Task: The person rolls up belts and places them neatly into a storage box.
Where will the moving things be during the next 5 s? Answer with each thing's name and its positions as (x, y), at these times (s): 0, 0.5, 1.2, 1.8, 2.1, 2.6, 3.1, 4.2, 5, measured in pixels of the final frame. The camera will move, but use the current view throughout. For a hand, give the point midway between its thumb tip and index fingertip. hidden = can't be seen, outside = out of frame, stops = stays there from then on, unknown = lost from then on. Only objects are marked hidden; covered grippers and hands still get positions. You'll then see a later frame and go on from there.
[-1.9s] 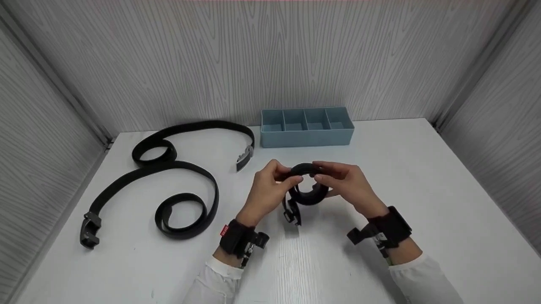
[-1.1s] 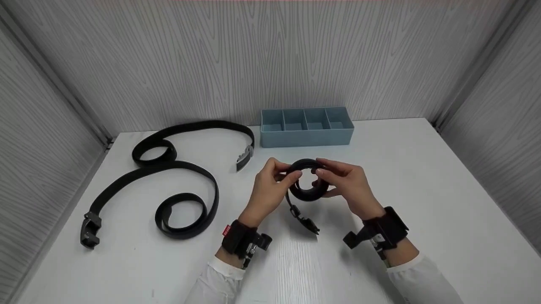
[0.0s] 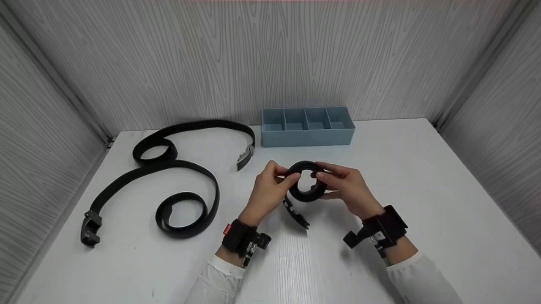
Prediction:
black belt: (306, 182) (305, 180) (307, 182) (304, 182) (306, 190) (308, 177) (304, 179) (331, 137) (337, 110)
left hand: (290, 170) (288, 172) (291, 172) (289, 174) (293, 179) (289, 169) (287, 173) (278, 156) (286, 165)
right hand: (314, 165) (313, 166) (314, 166) (312, 167) (309, 173) (316, 161) (313, 164) (337, 128) (342, 99)

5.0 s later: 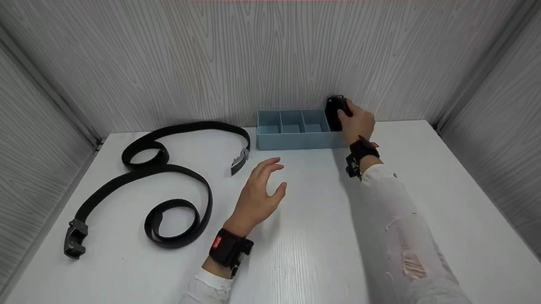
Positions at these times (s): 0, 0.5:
right hand: (340, 101) (333, 113)

